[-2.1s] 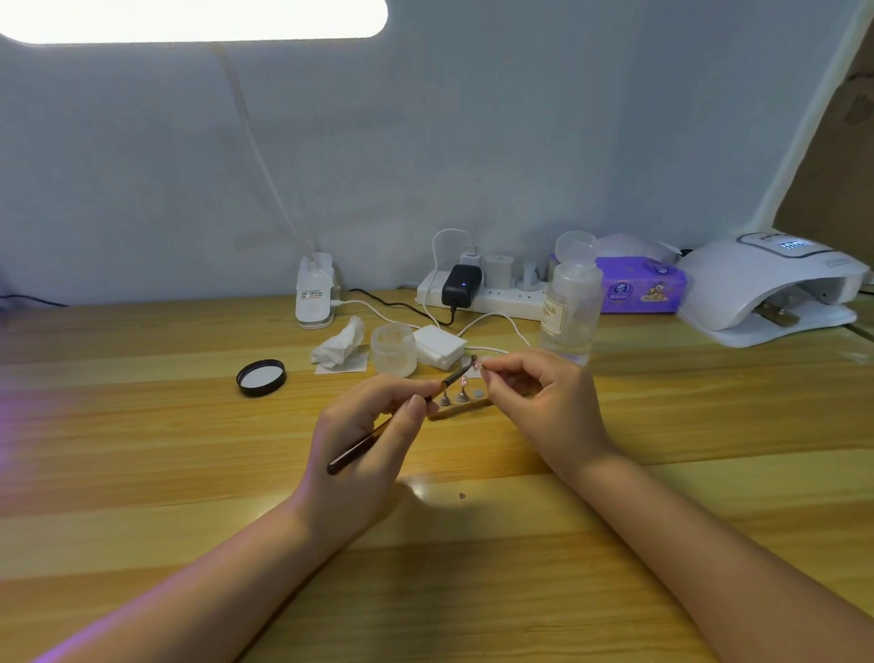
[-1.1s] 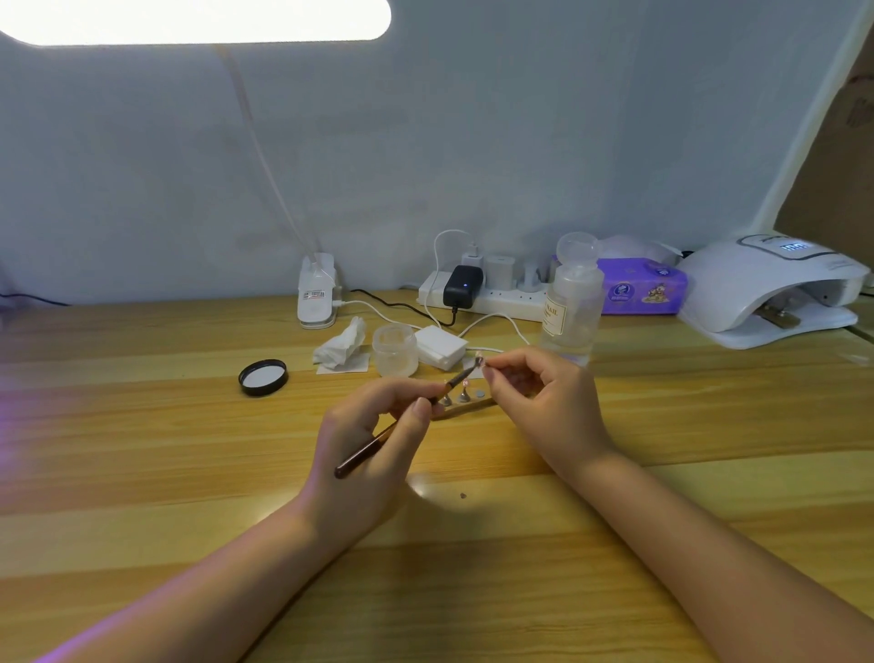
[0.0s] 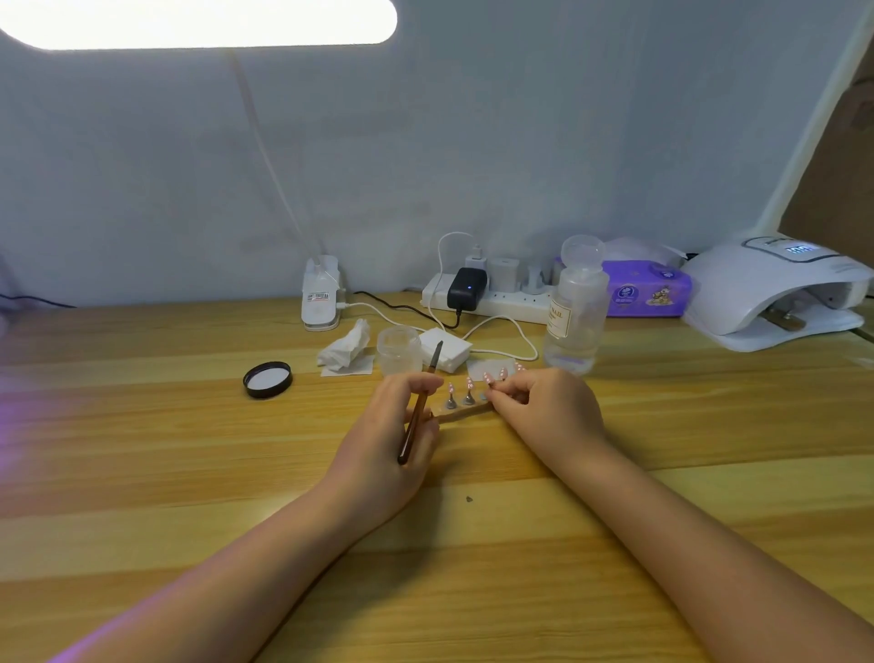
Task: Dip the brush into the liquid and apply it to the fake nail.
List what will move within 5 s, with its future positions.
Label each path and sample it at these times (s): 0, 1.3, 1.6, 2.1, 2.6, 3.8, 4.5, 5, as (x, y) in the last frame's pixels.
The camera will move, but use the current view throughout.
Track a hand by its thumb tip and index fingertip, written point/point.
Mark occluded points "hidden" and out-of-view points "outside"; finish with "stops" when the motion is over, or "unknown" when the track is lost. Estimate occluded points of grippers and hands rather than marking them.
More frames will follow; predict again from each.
brown-handled nail brush: (419, 405) (425, 407) (414, 411) (429, 430) (422, 432) (423, 414) (425, 417) (426, 423)
pink fake nail on metal peg: (470, 390) (477, 393) (491, 372) stops
left hand: (437, 422)/(448, 387) (465, 431)/(456, 389) (432, 397)/(454, 385) (441, 415)/(462, 396) (435, 409)/(459, 397) (437, 403)/(456, 377) (449, 401)/(468, 396) (436, 408)/(459, 387)
right hand: (487, 385)/(487, 391) (474, 392)/(471, 395) (488, 379)/(483, 377) (494, 374)/(489, 364) (497, 372)/(491, 360) stops

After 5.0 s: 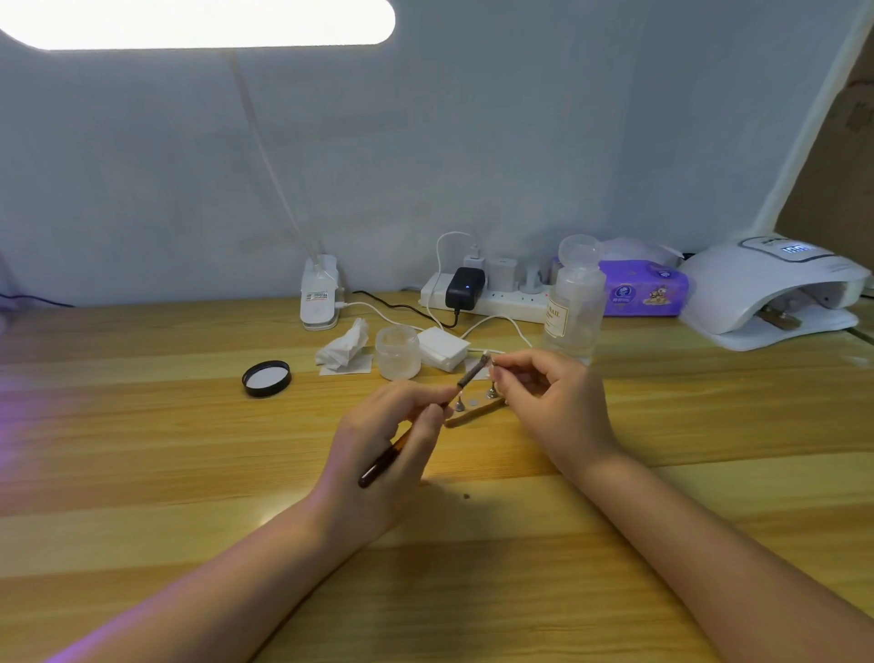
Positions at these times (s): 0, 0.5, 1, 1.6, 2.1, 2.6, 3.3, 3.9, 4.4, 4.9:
brown-handled nail brush: (423, 421) (419, 430) (420, 430) (411, 408) (411, 406) (415, 415) stops
left hand: (433, 406)/(456, 385) (428, 406)/(456, 398) (429, 405)/(456, 399) (415, 388)/(443, 374) (410, 382)/(443, 372) (423, 395)/(452, 380) (419, 391)/(445, 378) (437, 398)/(457, 377) (433, 398)/(455, 379) (426, 396)/(450, 382)

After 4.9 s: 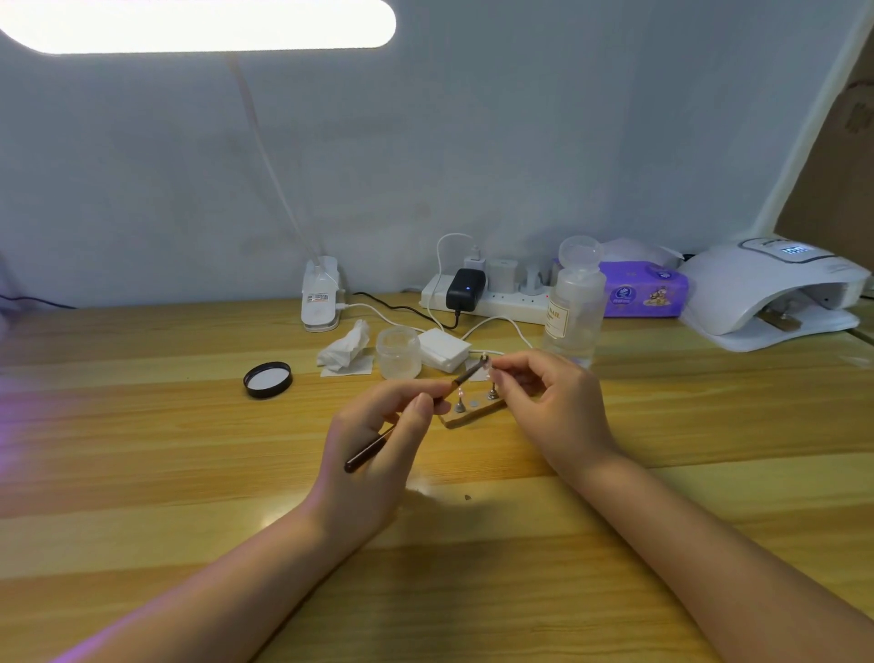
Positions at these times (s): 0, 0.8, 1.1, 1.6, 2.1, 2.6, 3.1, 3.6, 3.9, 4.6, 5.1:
brown-handled nail brush: (417, 414) (416, 407) (412, 413) (416, 408) (413, 400) (437, 400) (439, 400) (447, 405) (432, 402) (418, 426) (413, 427)
pink fake nail on metal peg: (488, 365) (486, 366) (487, 363) (488, 365) (494, 366) (477, 391) stops
pink fake nail on metal peg: (460, 401) (460, 401) (460, 401) (460, 401) (460, 401) (460, 401) (460, 401) (466, 400) (464, 405) (483, 372) (483, 370)
left hand: (426, 397)/(451, 382) (435, 393)/(450, 370) (425, 392)/(447, 378) (429, 393)/(450, 373) (445, 403)/(447, 380) (461, 443)/(459, 376) (463, 446)/(460, 375) (465, 454)/(475, 384) (468, 439)/(455, 374) (436, 404)/(452, 385) (431, 403)/(452, 390)
right hand: (498, 372)/(489, 357) (494, 373)/(488, 361) (497, 373)/(491, 362) (494, 377)/(489, 367) (491, 379)/(491, 372) (479, 396)/(476, 395) (478, 396)/(478, 393) (462, 405)/(459, 400) (465, 404)/(459, 404) (483, 376)/(482, 375) (486, 376)/(483, 370)

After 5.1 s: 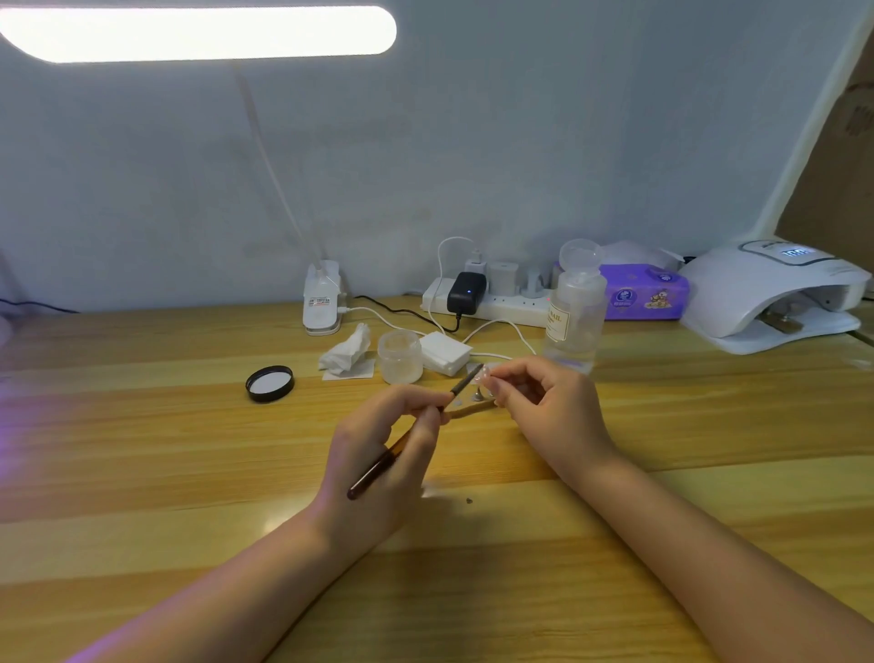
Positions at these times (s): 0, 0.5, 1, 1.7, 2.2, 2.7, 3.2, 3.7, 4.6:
brown-handled nail brush: (415, 431) (389, 381) (363, 298) (386, 305) (364, 301) (397, 383) (415, 413) stops
left hand: (433, 407)/(453, 394) (422, 366)/(431, 364) (383, 290)/(383, 306) (402, 298)/(394, 319) (375, 290)/(386, 313) (427, 362)/(435, 361) (447, 393)/(458, 379) (448, 396)/(457, 384) (453, 401)/(462, 390)

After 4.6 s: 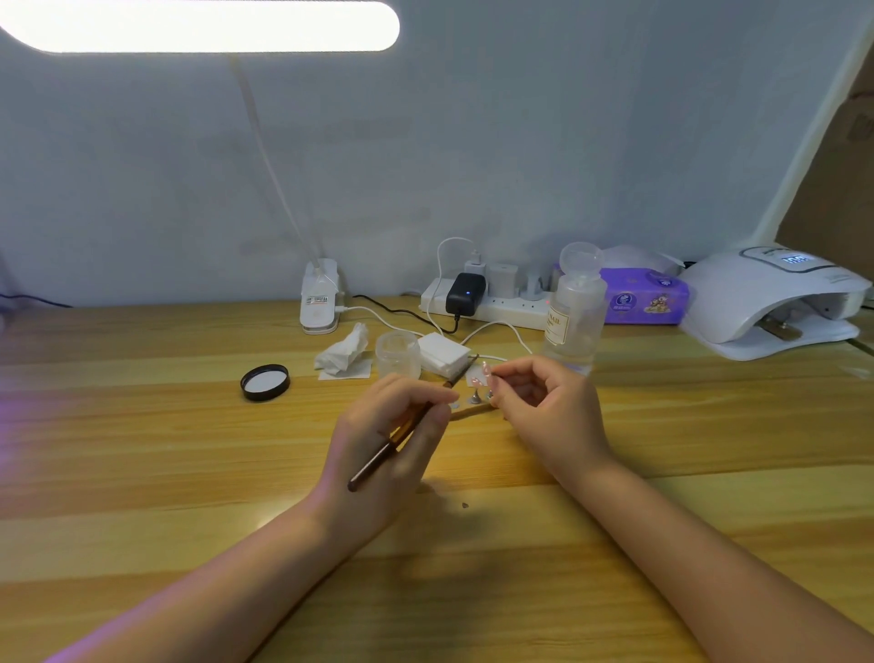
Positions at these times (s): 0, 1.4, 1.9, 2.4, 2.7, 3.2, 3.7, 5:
brown-handled nail brush: (412, 422) (409, 435) (406, 429) (407, 423) (404, 420) (416, 431) (413, 433) (354, 280)
left hand: (450, 404)/(460, 393) (436, 407)/(455, 402) (429, 401)/(450, 397) (432, 400)/(449, 390) (429, 396)/(446, 386) (442, 408)/(459, 395) (436, 409)/(455, 402) (372, 268)/(375, 302)

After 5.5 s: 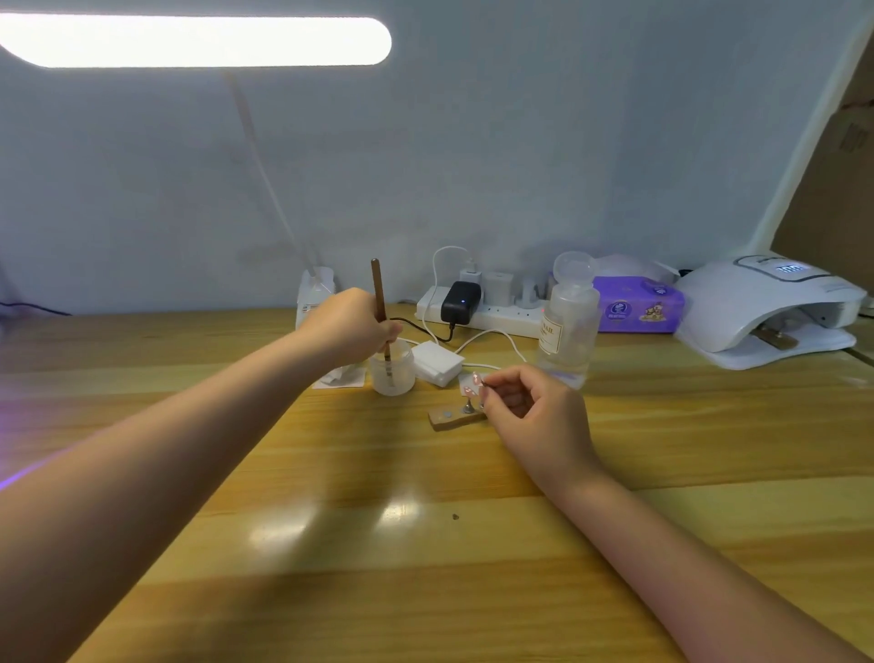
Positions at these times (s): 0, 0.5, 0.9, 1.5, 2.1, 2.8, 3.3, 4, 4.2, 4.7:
brown-handled nail brush: (381, 316) (377, 312) (345, 293) (382, 404) (333, 320) (348, 324) (382, 402) (386, 426) (398, 425) (393, 438)
left hand: (401, 321)/(390, 339) (396, 311)/(387, 329) (363, 282)/(370, 306) (414, 384)/(419, 382) (345, 319)/(354, 331) (365, 319)/(369, 332) (409, 384)/(420, 384) (413, 399)/(429, 398) (426, 405)/(438, 397) (424, 413)/(443, 412)

